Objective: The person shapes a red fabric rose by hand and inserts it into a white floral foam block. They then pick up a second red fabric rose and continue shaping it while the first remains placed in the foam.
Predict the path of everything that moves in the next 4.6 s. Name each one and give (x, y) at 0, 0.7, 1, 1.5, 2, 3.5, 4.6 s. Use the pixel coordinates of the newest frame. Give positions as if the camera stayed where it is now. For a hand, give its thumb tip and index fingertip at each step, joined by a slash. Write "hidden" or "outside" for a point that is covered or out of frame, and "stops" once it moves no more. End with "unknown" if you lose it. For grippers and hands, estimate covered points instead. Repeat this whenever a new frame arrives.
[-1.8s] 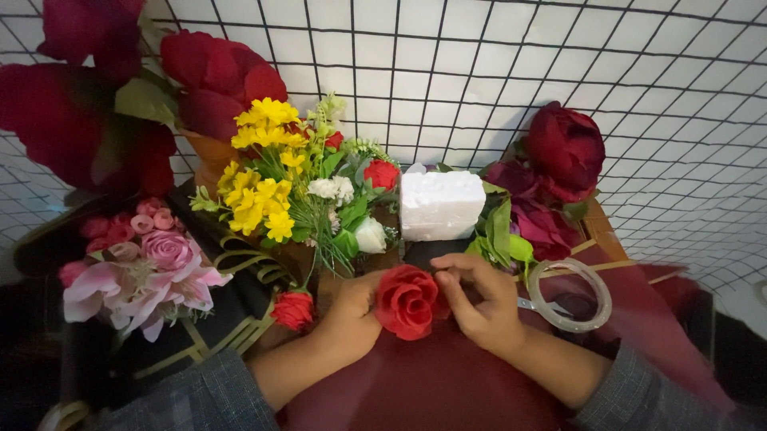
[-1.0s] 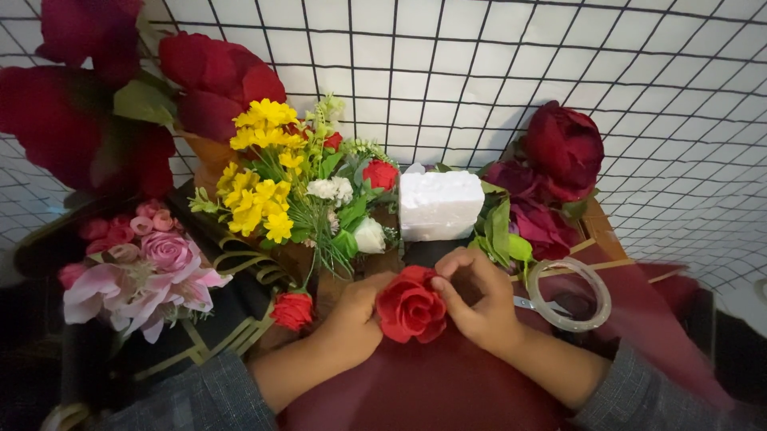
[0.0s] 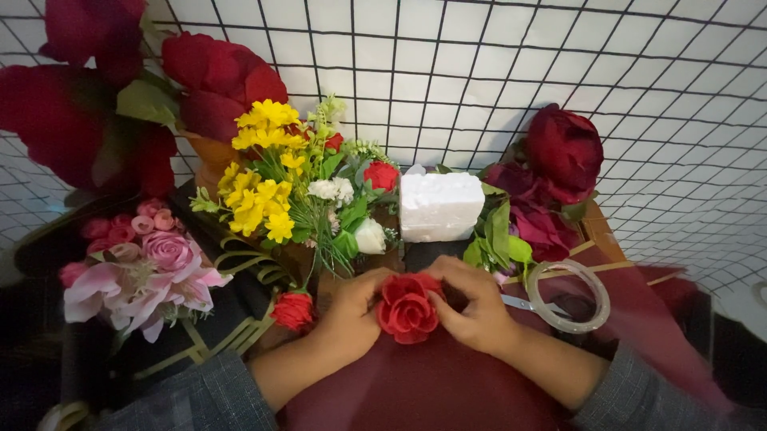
left hand: (406, 304)/(412, 293) (409, 300)/(416, 285) (408, 298)/(414, 282) (406, 300)/(414, 281) (402, 302)/(407, 295) (397, 300)/(415, 282) (399, 277)/(412, 278)
right hand: (423, 290)/(414, 289) (424, 286)/(416, 282) (433, 279)/(432, 281) (427, 286)/(438, 295) (430, 289)/(419, 263) (431, 279)/(426, 277) (428, 288)/(423, 272)

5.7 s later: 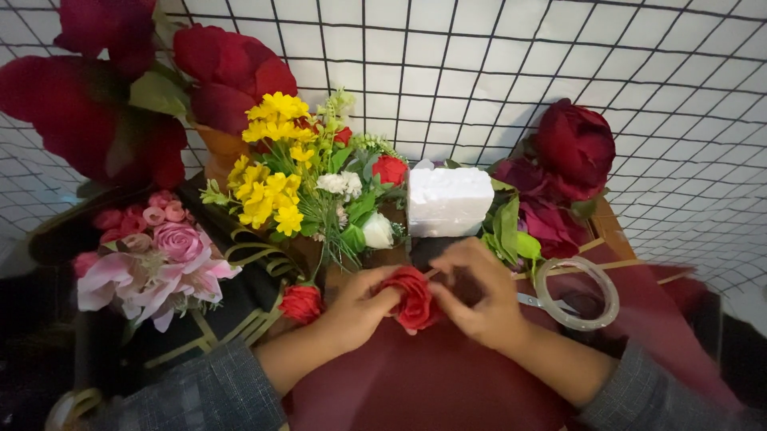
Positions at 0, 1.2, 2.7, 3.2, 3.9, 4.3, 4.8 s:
red fabric rose: (411, 298) (420, 311) (421, 302) (416, 295) (416, 281) (419, 292) (419, 295)
left hand: (409, 287)/(426, 279) (421, 305)/(432, 303) (414, 283)/(418, 306) (407, 276)/(419, 298) (411, 280)/(424, 289) (416, 295)/(426, 294) (416, 299)/(429, 294)
right hand: (428, 281)/(433, 263) (434, 282)/(428, 280) (436, 282)/(429, 255) (439, 288)/(445, 260) (442, 267)/(440, 248) (431, 281)/(424, 269) (424, 281)/(428, 277)

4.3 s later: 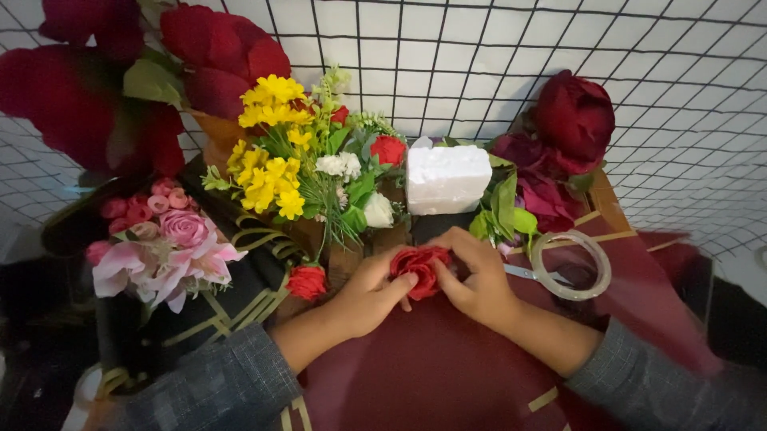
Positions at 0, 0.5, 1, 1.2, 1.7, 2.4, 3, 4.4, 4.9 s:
left hand: (415, 273)/(426, 272) (416, 277)/(428, 271) (412, 276)/(424, 265) (411, 277)/(423, 266) (410, 272)/(424, 262) (409, 271)/(422, 268) (401, 261)/(418, 257) (407, 273)/(415, 276) (406, 281)/(413, 262)
right hand: (430, 259)/(424, 247) (424, 259)/(427, 255) (429, 257)/(441, 239) (423, 263)/(420, 245) (432, 258)/(437, 241) (434, 254)/(446, 245) (424, 287)/(427, 253) (420, 301)/(425, 286) (421, 298)/(420, 290)

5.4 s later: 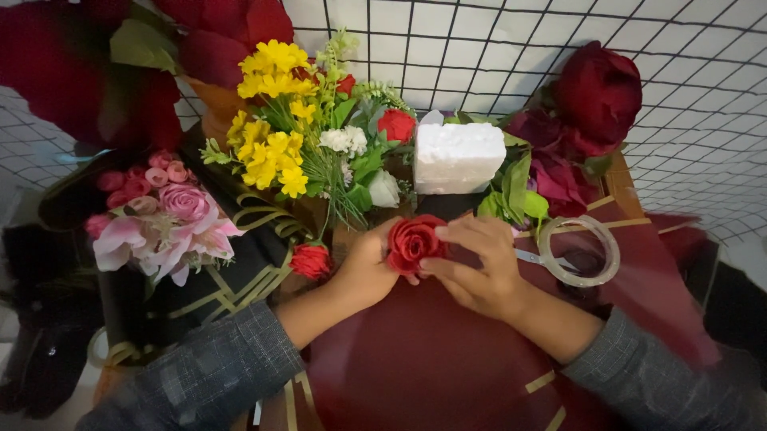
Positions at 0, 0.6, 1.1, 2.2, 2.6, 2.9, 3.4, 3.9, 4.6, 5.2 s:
left hand: (420, 253)/(418, 248) (427, 244)/(422, 252) (432, 252)/(423, 242) (420, 245)/(431, 241) (422, 258)/(432, 249) (411, 257)/(428, 236) (420, 257)/(430, 233) (425, 264)/(429, 231) (424, 267)/(434, 231) (423, 273)/(433, 233)
right hand: (427, 263)/(425, 259) (420, 265)/(422, 267) (422, 264)/(421, 263) (421, 282)/(424, 276) (428, 266)/(429, 267) (421, 287)/(434, 273) (449, 274)/(434, 274) (435, 275)/(434, 265) stops

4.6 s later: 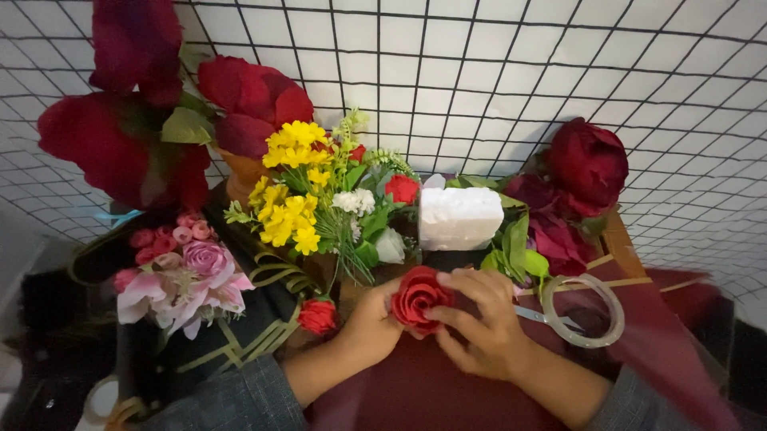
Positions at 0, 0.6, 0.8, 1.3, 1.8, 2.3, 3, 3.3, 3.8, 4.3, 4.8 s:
red fabric rose: (421, 300) (421, 301) (419, 297) (418, 297) (418, 298) (418, 298) (416, 288) (411, 288) (413, 290) stops
right hand: (437, 321)/(432, 312) (436, 317)/(435, 308) (437, 330)/(433, 320) (427, 323)/(428, 310) (428, 316)/(429, 310) (437, 313)/(429, 310) (439, 301)/(436, 300) (430, 310)/(431, 306) (433, 315)/(435, 311) (451, 311)/(437, 315) (451, 312)/(438, 317)

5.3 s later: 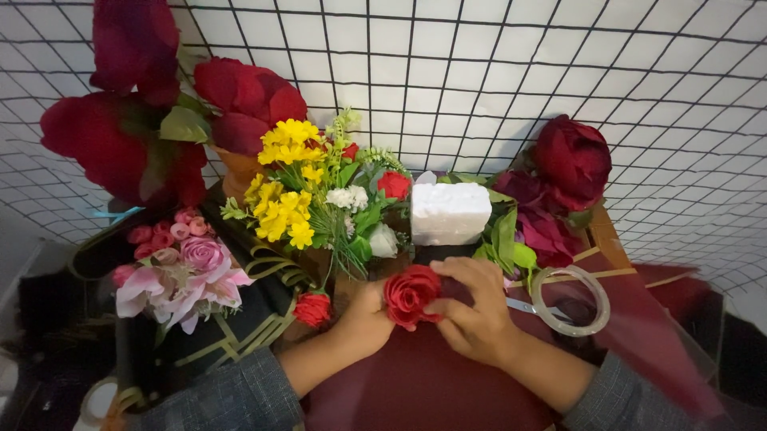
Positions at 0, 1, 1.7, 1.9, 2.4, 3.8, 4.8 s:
red fabric rose: (411, 296) (412, 298) (411, 294) (408, 291) (408, 289) (421, 303) (512, 217)
left hand: (418, 317)/(423, 297) (415, 320)/(421, 295) (416, 307)/(426, 290) (416, 307)/(425, 292) (415, 308)/(424, 296) (429, 315)/(432, 288) (394, 250)/(387, 216)
right hand: (438, 305)/(430, 304) (431, 306)/(427, 294) (440, 295)/(432, 297) (443, 297)/(437, 295) (430, 304)/(427, 295) (423, 301)/(422, 286) (457, 244)/(450, 257)

